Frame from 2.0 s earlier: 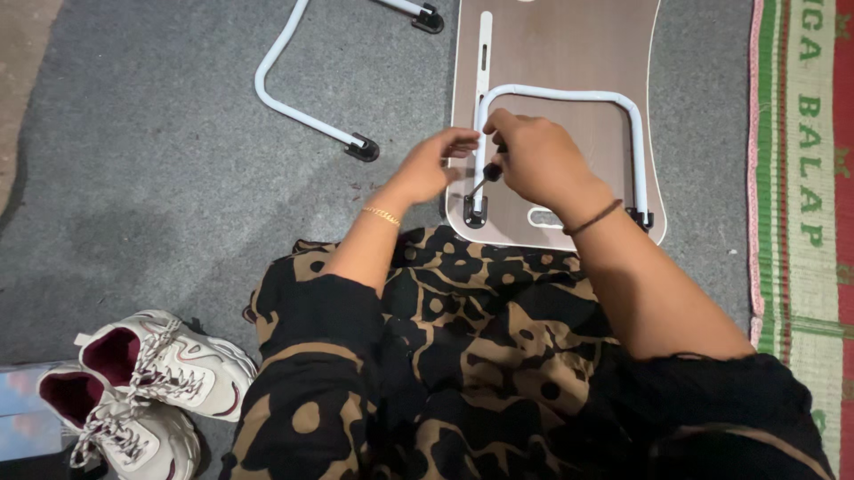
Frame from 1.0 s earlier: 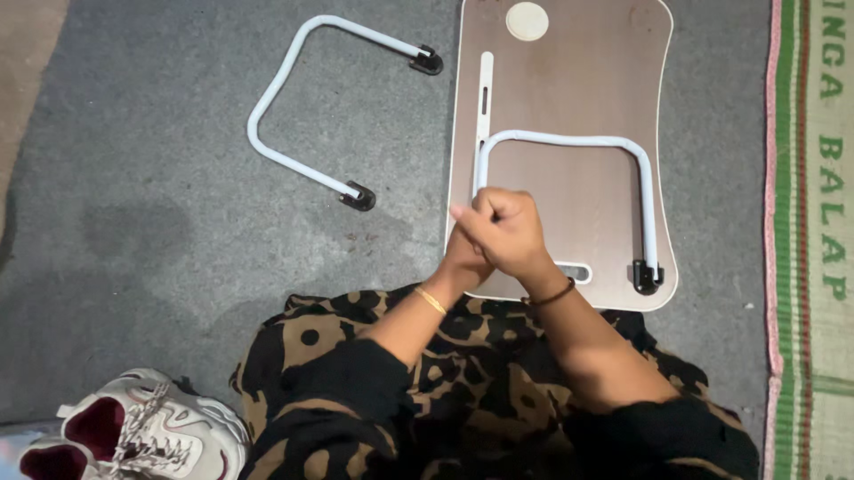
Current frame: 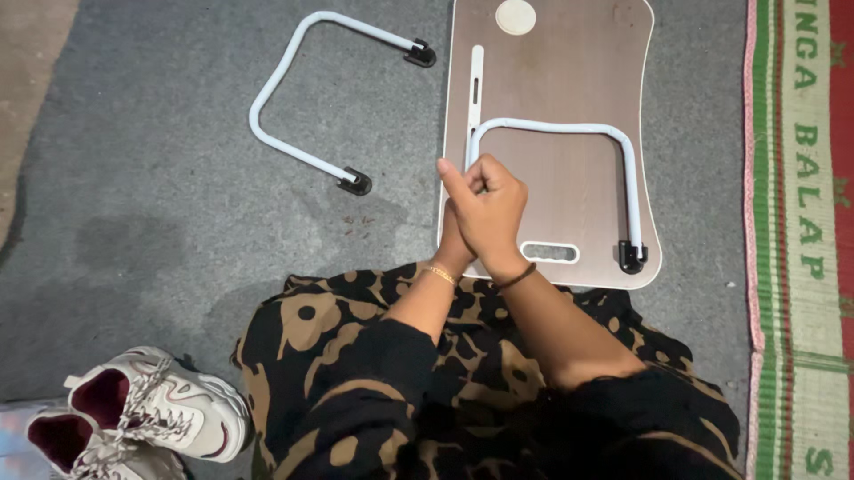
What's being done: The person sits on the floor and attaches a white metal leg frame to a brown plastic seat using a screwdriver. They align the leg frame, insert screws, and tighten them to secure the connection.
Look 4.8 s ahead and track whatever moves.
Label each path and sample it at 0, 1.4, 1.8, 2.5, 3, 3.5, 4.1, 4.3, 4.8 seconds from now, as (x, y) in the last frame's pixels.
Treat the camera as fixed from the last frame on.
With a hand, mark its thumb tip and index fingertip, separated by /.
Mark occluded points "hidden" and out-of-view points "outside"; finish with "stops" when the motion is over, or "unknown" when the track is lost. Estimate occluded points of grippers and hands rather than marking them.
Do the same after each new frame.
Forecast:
black-handled screwdriver: (479, 188) hidden (469, 199) (466, 214) (449, 213) (445, 232) (458, 233) (462, 233) (473, 234)
left hand: (496, 203)/(491, 189) (477, 251)/(486, 209) (492, 215)/(478, 184) (463, 223)/(468, 213) (467, 222)/(456, 209) (460, 228)/(461, 214) (475, 245)/(472, 213) (478, 242)/(469, 215) (482, 250)/(489, 227)
right hand: (444, 167)/(470, 197) (433, 233)/(478, 226) (425, 185)/(452, 191) (435, 197)/(469, 214) (456, 221)/(457, 195) (447, 246)/(435, 220) (470, 229)/(475, 226) (468, 231)/(474, 226) (487, 248)/(499, 238)

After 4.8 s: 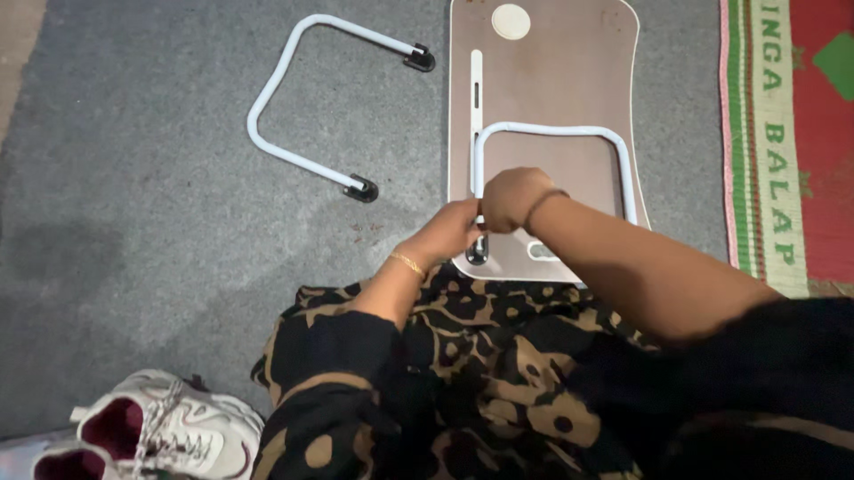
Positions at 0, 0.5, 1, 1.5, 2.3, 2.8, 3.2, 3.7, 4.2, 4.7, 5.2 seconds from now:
black-handled screwdriver: (480, 217) (477, 216) (474, 215) (487, 220) (485, 203) (482, 215) (489, 211) (491, 201) (485, 210) stops
left hand: (490, 232)/(496, 209) (465, 223)/(462, 204) (490, 228)/(487, 202) (505, 225)/(502, 214) (495, 218)/(496, 194) (501, 220)/(493, 207) (500, 230)/(496, 200) (491, 218)/(501, 204) (487, 222)/(496, 201) (497, 222)/(487, 198) (490, 223)/(479, 205)
right hand: (495, 229)/(506, 220) (464, 235)/(462, 230) (481, 217)/(497, 204) (501, 222)/(491, 216) (496, 211)/(499, 187) (502, 216)/(475, 206) (498, 220)/(485, 196) (478, 204)/(512, 186) (507, 226)/(474, 237) (486, 219)/(494, 193) (493, 219)/(466, 212)

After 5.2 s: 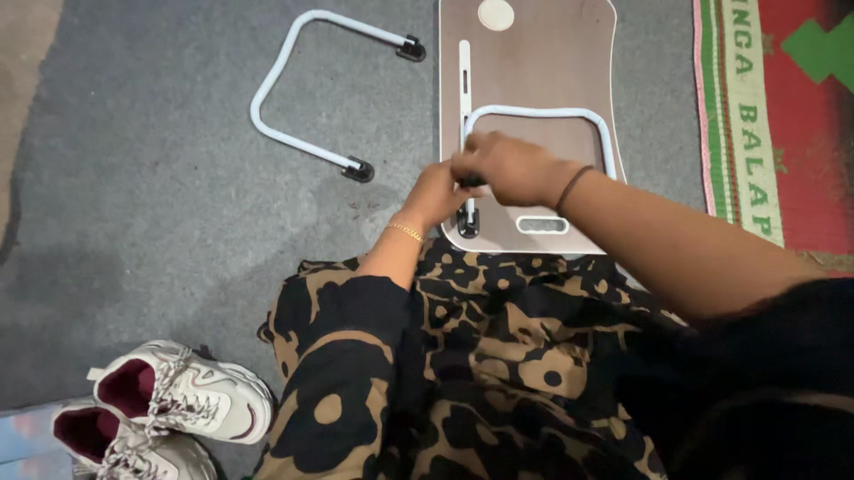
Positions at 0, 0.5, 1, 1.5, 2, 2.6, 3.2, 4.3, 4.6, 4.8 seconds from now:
right hand: (484, 187)/(457, 182) (477, 176)/(476, 163) (477, 175)/(475, 165) (475, 170)/(478, 161) (480, 170)/(489, 156) (478, 172)/(486, 160) (468, 159)/(499, 174) (481, 185)/(458, 182) (472, 195)/(463, 153) (470, 180)/(464, 171)

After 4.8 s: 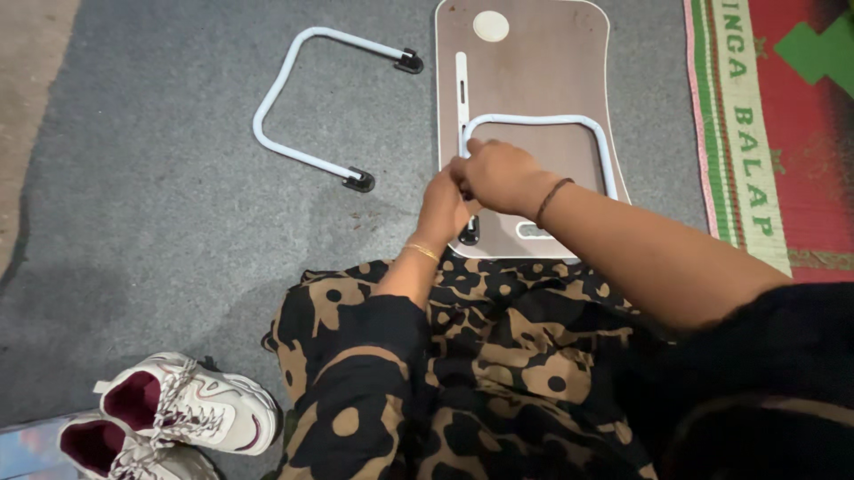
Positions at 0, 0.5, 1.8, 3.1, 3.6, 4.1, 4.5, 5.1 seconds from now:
black-handled screwdriver: (466, 191) (461, 182) (464, 194) (518, 174) (508, 206) (502, 209) (505, 204) (489, 213)
left hand: (488, 199)/(474, 178) (476, 197)/(452, 186) (486, 217)/(470, 187) (454, 215)/(450, 215) (369, 220)/(374, 216) (402, 203)/(402, 192) (503, 221)/(507, 191) (494, 223)/(497, 208)
right hand: (468, 186)/(462, 178) (459, 194)/(477, 168) (478, 206)/(470, 180) (540, 183)/(530, 156) (520, 213)/(516, 191) (511, 213)/(507, 192) (510, 213)/(511, 194) (504, 228)/(520, 221)

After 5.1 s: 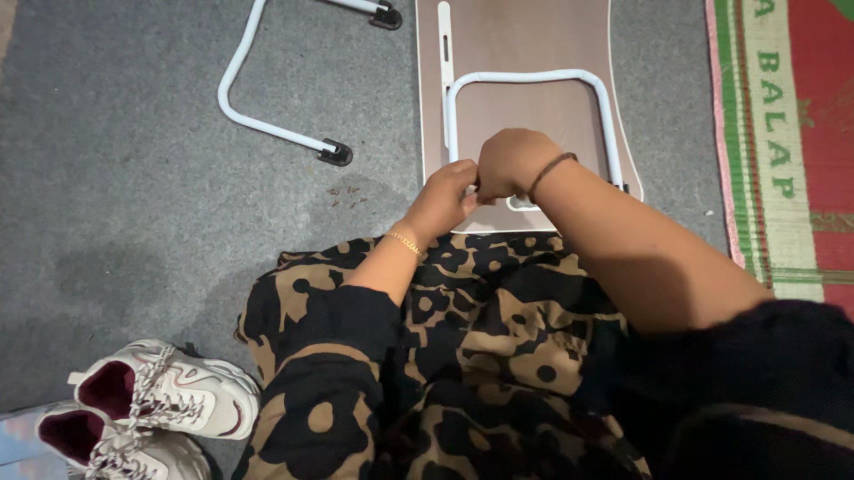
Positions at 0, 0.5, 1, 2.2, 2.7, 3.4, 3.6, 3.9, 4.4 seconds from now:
black-handled screwdriver: (475, 187) (475, 174) (476, 163) hidden (474, 171) (474, 198) (489, 181) (481, 200) (466, 183)
left hand: (481, 197)/(483, 181) (496, 225)/(504, 200) (490, 194)/(487, 176) (475, 209)/(469, 197) (483, 187)/(481, 180) (469, 205)/(475, 196) (485, 201)/(486, 180) (490, 210)/(488, 194) (465, 203)/(467, 198)
right hand: (491, 203)/(509, 195) (486, 211)/(493, 211) (445, 131)/(463, 166) (437, 179)/(454, 200) (447, 155)/(465, 173) (452, 173)/(454, 182) (473, 161)/(480, 170) (477, 172)/(503, 199) (438, 195)/(467, 202)

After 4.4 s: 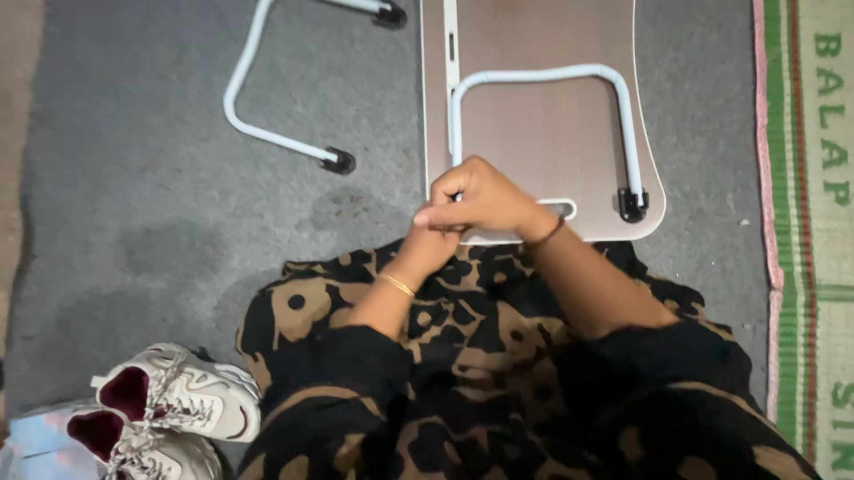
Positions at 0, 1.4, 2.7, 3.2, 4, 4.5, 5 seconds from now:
black-handled screwdriver: (456, 200) (451, 218) (489, 208) stops
left hand: (460, 216)/(463, 210) (467, 212)/(451, 198) (485, 217)/(499, 204) stops
right hand: (419, 221)/(450, 226) (418, 201)/(444, 213) (484, 226)/(530, 222) (480, 231)/(525, 218) (481, 230)/(516, 213) stops

